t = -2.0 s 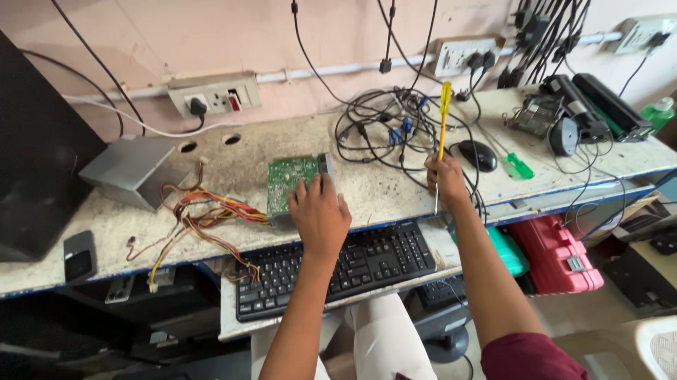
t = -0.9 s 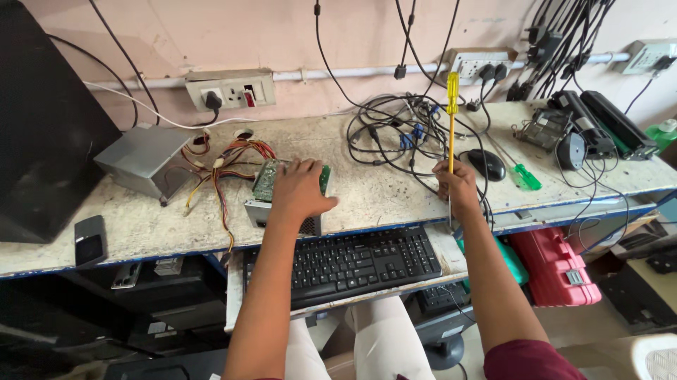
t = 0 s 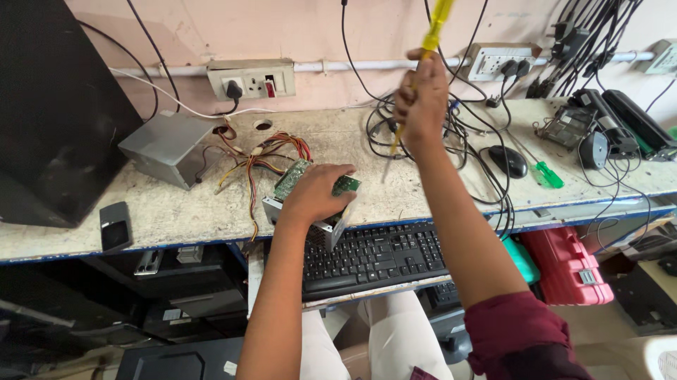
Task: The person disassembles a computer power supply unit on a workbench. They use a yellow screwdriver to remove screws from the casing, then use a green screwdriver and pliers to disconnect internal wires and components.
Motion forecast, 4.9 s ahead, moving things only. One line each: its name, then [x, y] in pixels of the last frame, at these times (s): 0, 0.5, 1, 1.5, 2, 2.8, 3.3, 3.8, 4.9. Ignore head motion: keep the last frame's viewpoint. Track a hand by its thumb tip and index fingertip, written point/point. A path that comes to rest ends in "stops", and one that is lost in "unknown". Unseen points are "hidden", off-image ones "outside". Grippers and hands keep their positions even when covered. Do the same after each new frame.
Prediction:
long yellow screwdriver: [418, 79] [377, 78] [380, 78] [377, 78] [378, 79] [381, 77] [390, 71] [366, 84] [373, 80]
left hand: [353, 196]/[353, 168] [344, 195]/[353, 171] [344, 196]/[355, 173] [344, 197]/[355, 175] [346, 197]/[354, 174] [345, 196]/[354, 175] [370, 151]/[383, 144] [369, 158]/[366, 156] [374, 162]/[372, 159]
right hand: [427, 57]/[406, 58] [383, 62]/[365, 64] [372, 75]/[370, 86] [362, 80]/[362, 85] [365, 82]/[363, 88] outside/[417, 38] outside outside outside/[361, 1]

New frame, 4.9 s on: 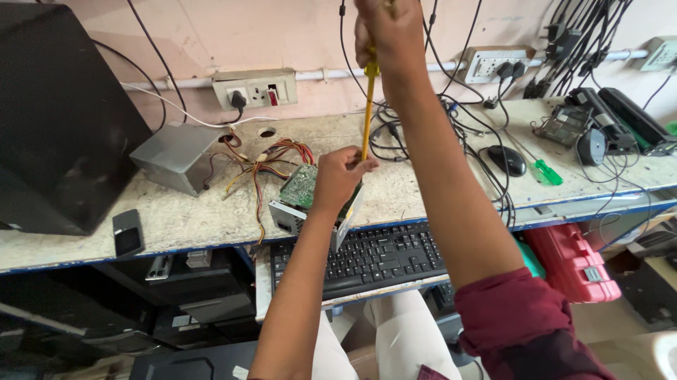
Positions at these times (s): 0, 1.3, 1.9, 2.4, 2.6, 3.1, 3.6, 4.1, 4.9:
long yellow screwdriver: [371, 84] [386, 80] [463, 147] [460, 141] [461, 141] [460, 138] [458, 137] [457, 138] [436, 149]
left hand: [375, 162]/[373, 160] [361, 180]/[366, 175] [371, 173]/[372, 164] [375, 181]/[386, 167] [377, 179]/[382, 166] [437, 189]/[441, 185] [444, 188]/[437, 172] [368, 211]/[317, 164] [357, 231]/[286, 190]
right hand: outside/[358, 13] [365, 140]/[370, 119] [460, 156]/[456, 158] [463, 156]/[455, 151] [462, 156]/[456, 152] [461, 156]/[456, 155] [460, 157]/[453, 153] [460, 156]/[453, 149] [443, 173]/[443, 162]

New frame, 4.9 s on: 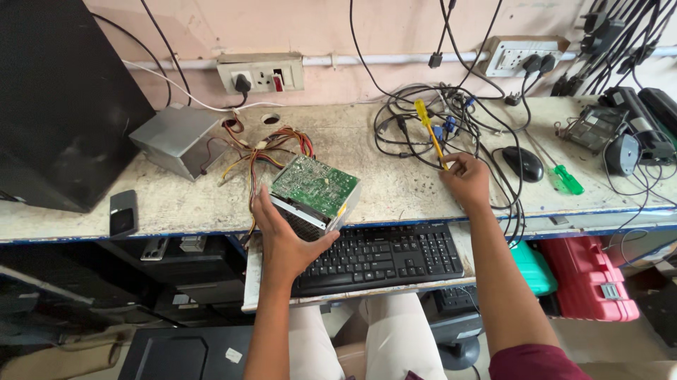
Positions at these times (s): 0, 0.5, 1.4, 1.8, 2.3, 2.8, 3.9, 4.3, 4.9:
open power supply unit with circuit board: [313, 196] [318, 192] [310, 192] [315, 193] [316, 194] [320, 192] [287, 172] [292, 191] [289, 167]
long yellow screwdriver: [438, 149] [424, 154] stops
left hand: [336, 233]/[262, 185] [301, 231]/[277, 165] [286, 232]/[268, 173] [290, 234]/[266, 179] [290, 234]/[271, 180] [293, 232]/[273, 179] [249, 144]/[268, 147] [215, 192]/[260, 165] [223, 168]/[253, 143]
right hand: [443, 175]/[444, 163] [441, 158]/[442, 160] [322, 175]/[333, 179] [328, 175]/[347, 172] [330, 176]/[352, 179] [335, 172]/[353, 174] [333, 185]/[331, 165] [330, 184]/[328, 160] [335, 186]/[328, 167]

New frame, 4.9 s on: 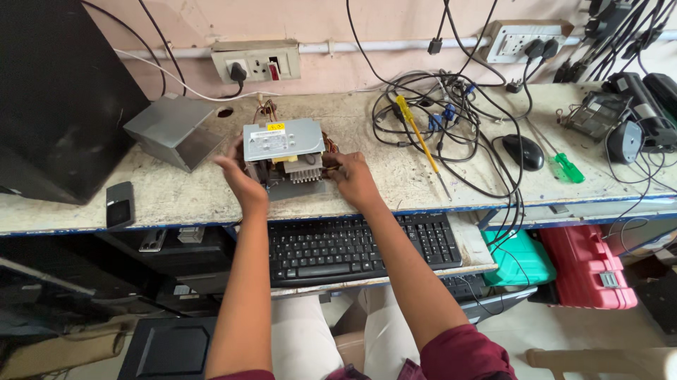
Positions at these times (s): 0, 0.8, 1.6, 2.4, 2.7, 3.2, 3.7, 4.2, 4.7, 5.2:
left hand: [216, 158]/[247, 132] [242, 145]/[250, 136] [239, 154]/[244, 137] [262, 152]/[267, 136] [270, 151]/[261, 136] [270, 155]/[265, 144] [266, 151]/[262, 131] [259, 153]/[253, 136] [255, 153]/[252, 135] [254, 152]/[249, 138]
right hand: [331, 176]/[324, 157] [331, 178]/[322, 163] [318, 182]/[315, 170] [332, 177]/[329, 171] [333, 176]/[331, 170] [334, 175]/[332, 169] [326, 177]/[326, 168] [325, 181]/[322, 175] [309, 179]/[319, 170] [312, 173]/[319, 170]

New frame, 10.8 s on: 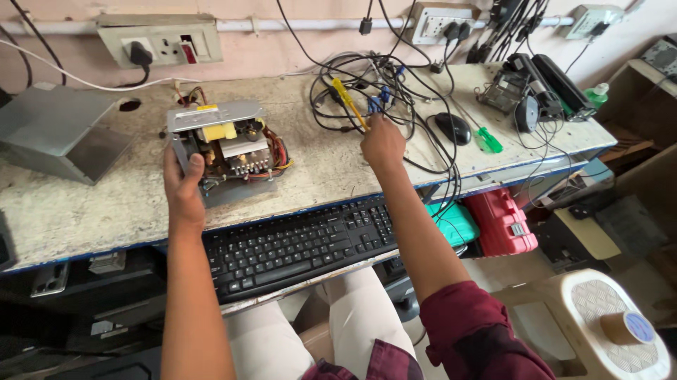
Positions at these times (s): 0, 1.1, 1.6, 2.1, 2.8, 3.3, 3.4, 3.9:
green-handled screwdriver: [478, 128] [505, 128] [340, 195] [344, 200] [322, 147] [281, 128] [275, 126] [294, 130]
left hand: [197, 156]/[189, 127] [186, 156]/[188, 135] [186, 154]/[190, 145] [188, 157]/[198, 146] [183, 152]/[195, 140] [179, 151]/[192, 140] stops
right hand: [371, 134]/[371, 124] [511, 139]/[509, 131] [349, 199]/[349, 188] [348, 200]/[350, 189] [336, 95]/[339, 116] [282, 88]/[288, 89] [272, 90]/[277, 90] [289, 111]/[312, 113]

